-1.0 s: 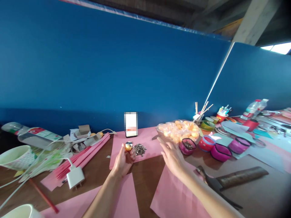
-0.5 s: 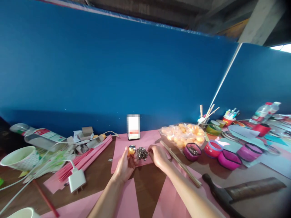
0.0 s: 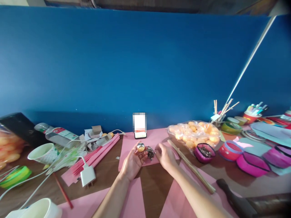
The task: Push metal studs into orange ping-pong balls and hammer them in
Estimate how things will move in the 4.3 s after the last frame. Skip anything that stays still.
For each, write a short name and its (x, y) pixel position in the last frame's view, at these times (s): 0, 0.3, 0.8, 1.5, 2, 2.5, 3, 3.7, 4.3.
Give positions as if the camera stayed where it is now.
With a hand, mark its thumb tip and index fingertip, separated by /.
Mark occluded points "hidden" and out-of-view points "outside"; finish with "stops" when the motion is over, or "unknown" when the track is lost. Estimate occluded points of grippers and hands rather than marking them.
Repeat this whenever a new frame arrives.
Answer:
orange ping-pong ball: (140, 148) (141, 148) (143, 149) (144, 150) stops
small metal stud: hidden hidden (155, 147) (150, 147) (148, 149) stops
left hand: (138, 147)/(140, 142) (139, 148)/(140, 141) (139, 148)/(141, 142) (144, 151)/(144, 143) (146, 153)/(144, 143) stops
right hand: (158, 150)/(156, 150) (157, 149)/(155, 149) (157, 149)/(154, 147) (152, 147)/(151, 148) (151, 151)/(150, 151) stops

